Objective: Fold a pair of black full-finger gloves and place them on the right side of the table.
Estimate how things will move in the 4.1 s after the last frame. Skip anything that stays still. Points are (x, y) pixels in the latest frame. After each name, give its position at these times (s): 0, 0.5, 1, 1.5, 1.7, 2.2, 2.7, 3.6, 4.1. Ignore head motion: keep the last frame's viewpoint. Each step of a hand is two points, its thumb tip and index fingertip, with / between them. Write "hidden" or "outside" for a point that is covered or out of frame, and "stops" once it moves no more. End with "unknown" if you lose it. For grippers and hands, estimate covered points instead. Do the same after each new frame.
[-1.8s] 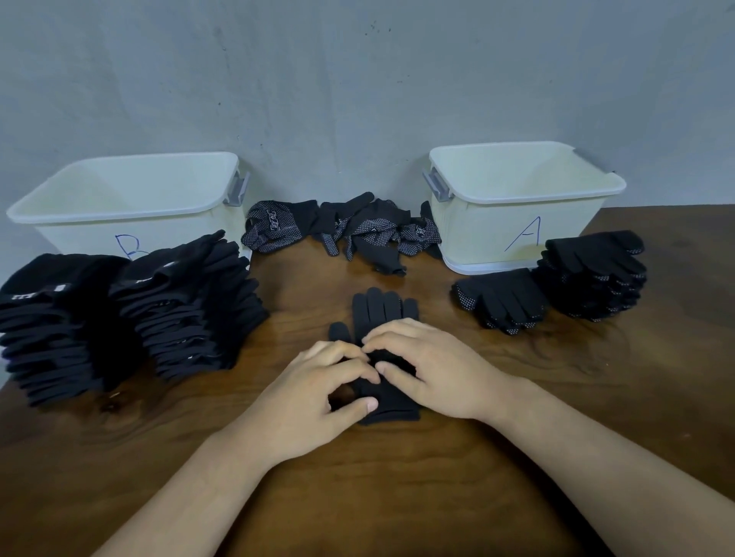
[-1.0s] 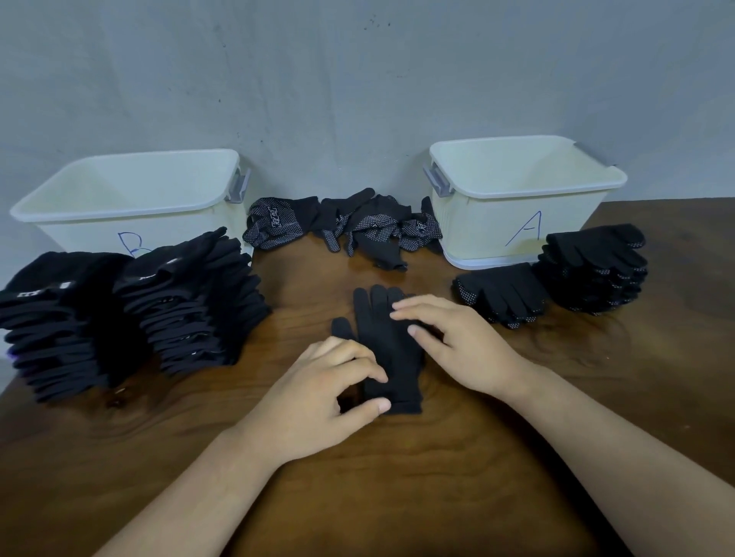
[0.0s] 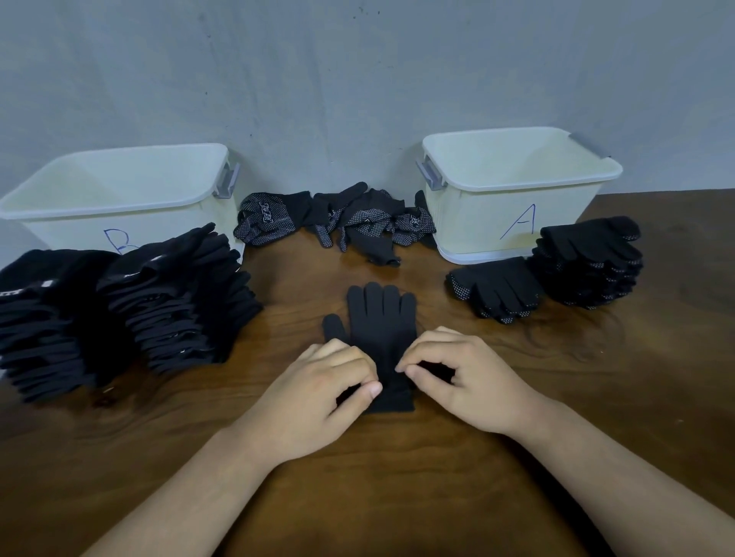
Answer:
pair of black gloves: (380, 347) (385, 360) (384, 352) (379, 349) (376, 348) (376, 347) (383, 344) (394, 339) (400, 344)
left hand: (376, 379)/(368, 396) (398, 329)/(411, 308) (386, 297)/(397, 271) (362, 377)/(376, 369) (357, 384)/(365, 381) (354, 390)/(363, 383) (382, 394)/(388, 362) (384, 340)/(375, 315) (381, 340)/(389, 328)
right hand: (409, 366)/(397, 370) (396, 388)/(389, 370) (396, 387)/(388, 369) (396, 387)/(380, 345) (397, 385)/(381, 348) (397, 404)/(396, 393) (405, 379)/(403, 373) (411, 342)/(416, 337) (417, 347)/(402, 336)

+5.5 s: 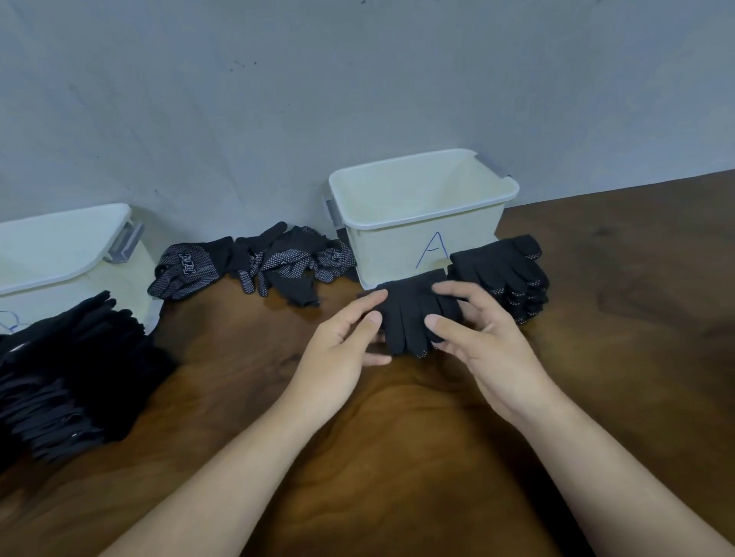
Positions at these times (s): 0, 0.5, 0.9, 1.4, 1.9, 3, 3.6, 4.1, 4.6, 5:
pair of black gloves: (411, 312) (413, 305) (411, 310) (359, 316) stops
black dotted glove: (287, 255) (287, 255) (287, 255) (287, 255) (282, 257) (235, 284) (293, 387) (299, 388) (287, 385) (287, 383)
black dotted glove: (331, 260) (331, 260) (331, 260) (331, 260) (331, 260) (331, 260) (331, 260) (331, 260) (314, 260) (301, 259)
left hand: (376, 312)/(386, 289) (387, 307)/(389, 283) (387, 316)/(386, 291) (318, 335)/(323, 310) (243, 337)/(229, 363) (151, 330)/(163, 320) (251, 351)/(257, 349) (292, 365)/(296, 333) (281, 378)/(278, 336) (281, 379)/(272, 334)
right hand: (432, 316)/(438, 282) (433, 308)/(434, 284) (435, 317)/(439, 295) (401, 323)/(397, 298) (299, 268)/(281, 251) (207, 252)/(204, 230) (290, 384)/(283, 375) (314, 331)/(301, 330) (328, 286)/(324, 280) (319, 267)/(317, 256)

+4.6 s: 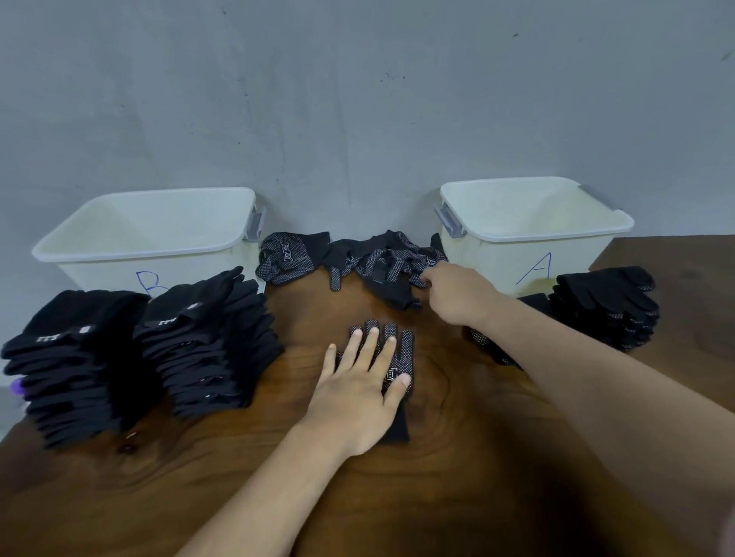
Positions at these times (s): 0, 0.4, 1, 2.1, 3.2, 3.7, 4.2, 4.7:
black dotted glove: (413, 264) (403, 262) (399, 270) (309, 297) stops
black dotted glove: (347, 255) (347, 255) (347, 255) (347, 255) (339, 260) (333, 223) (369, 231) (395, 262)
left hand: (402, 370)/(391, 331) (402, 371)/(386, 328) (393, 330)/(367, 282) (348, 328)/(341, 339) (341, 331)/(326, 307) stops
right hand: (434, 291)/(425, 284) (426, 271)/(419, 261) (405, 239)/(403, 233) (329, 243)/(314, 244) (354, 262)/(347, 253) (347, 186)/(349, 195) (363, 189)/(364, 193) (394, 271)/(377, 265)

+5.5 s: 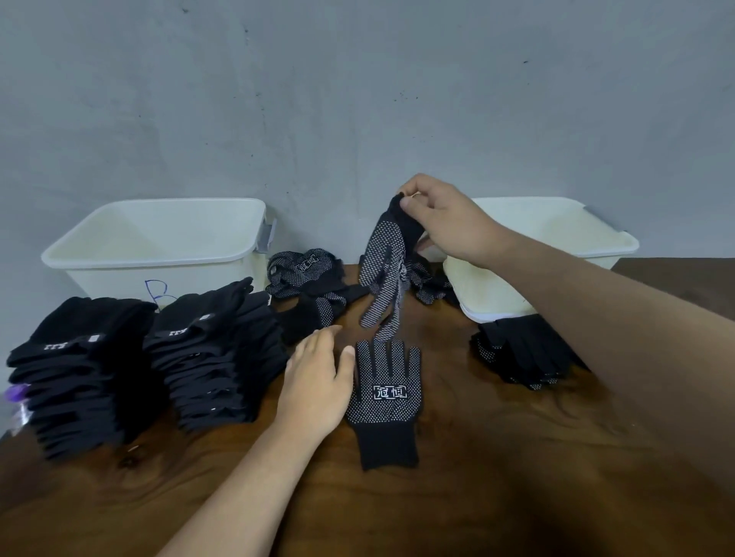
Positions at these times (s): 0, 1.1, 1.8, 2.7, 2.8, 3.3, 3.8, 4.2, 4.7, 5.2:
black dotted glove: (386, 402) (386, 402) (395, 397) (403, 393) (403, 402) (399, 438) hidden hidden hidden hidden
black dotted glove: (389, 262) (407, 297) (393, 275) (402, 341) (396, 357) (402, 378) stops
left hand: (346, 344)/(340, 326) (382, 236)/(358, 288) (389, 404)/(383, 369) (373, 395)/(363, 372) (373, 395)/(360, 373) (364, 394)/(366, 364) (363, 364)/(367, 351) (376, 328)/(373, 332) (392, 322)/(388, 321) (407, 322)/(408, 324)
right hand: (402, 201)/(398, 209) (409, 246)/(394, 244) (402, 245)/(390, 241) (417, 330)/(402, 325) (418, 360)/(406, 352) (414, 414)/(388, 402) (408, 418)/(388, 405) stops

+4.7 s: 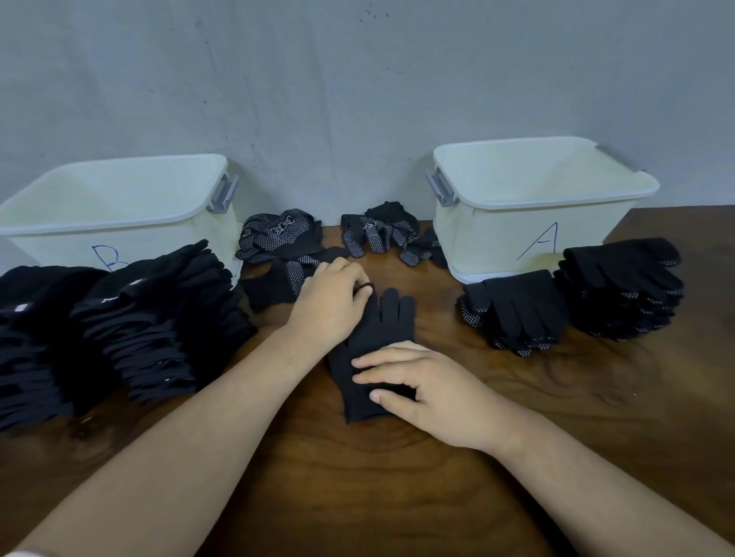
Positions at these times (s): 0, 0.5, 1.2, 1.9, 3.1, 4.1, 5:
left hand: (368, 286)/(364, 285) (384, 285)/(385, 288) (387, 272)/(389, 278) (382, 280)/(393, 277) (339, 363)/(342, 341) (325, 360)/(343, 343) (361, 366)/(366, 358)
right hand: (374, 388)/(353, 373) (374, 389)/(353, 373) (374, 387)/(354, 372) (387, 371)/(364, 358) (374, 376)/(363, 333) (379, 386)/(369, 375) (385, 371)/(383, 344)

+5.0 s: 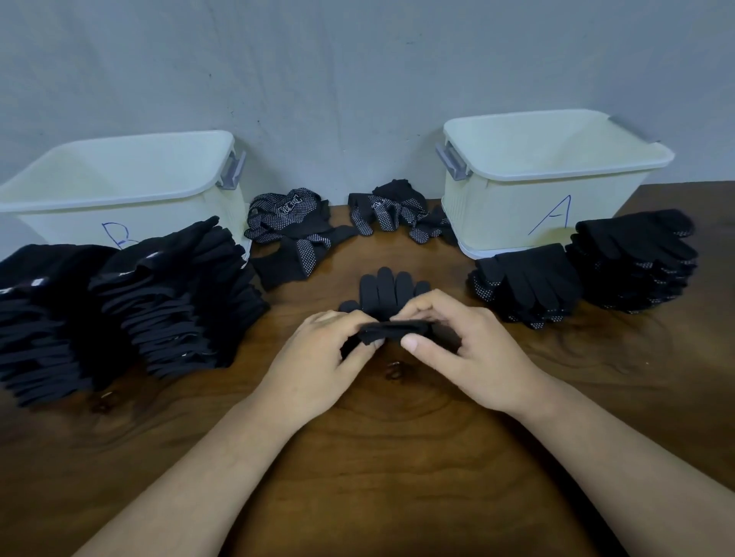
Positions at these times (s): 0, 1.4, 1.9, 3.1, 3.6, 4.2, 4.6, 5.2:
black dotted glove: (388, 322) (389, 334) (394, 332) (559, 276) (542, 273) hidden hidden hidden
black dotted glove: (388, 315) (389, 330) (394, 326) (561, 267) (543, 266) (573, 276) (570, 270) (533, 269)
left hand: (378, 339)/(382, 331) (367, 317)/(378, 298) (386, 344)/(385, 334) (513, 248)/(530, 244) (512, 252)/(518, 249) (576, 278)/(575, 241) (563, 269)/(558, 235) (340, 281)/(341, 295)
right hand: (404, 342)/(400, 316) (416, 333)/(389, 322) (401, 350)/(387, 322) (587, 273)/(582, 244) (568, 264)/(566, 243) (633, 287)/(613, 269) (619, 271)/(596, 252) (392, 255)/(374, 242)

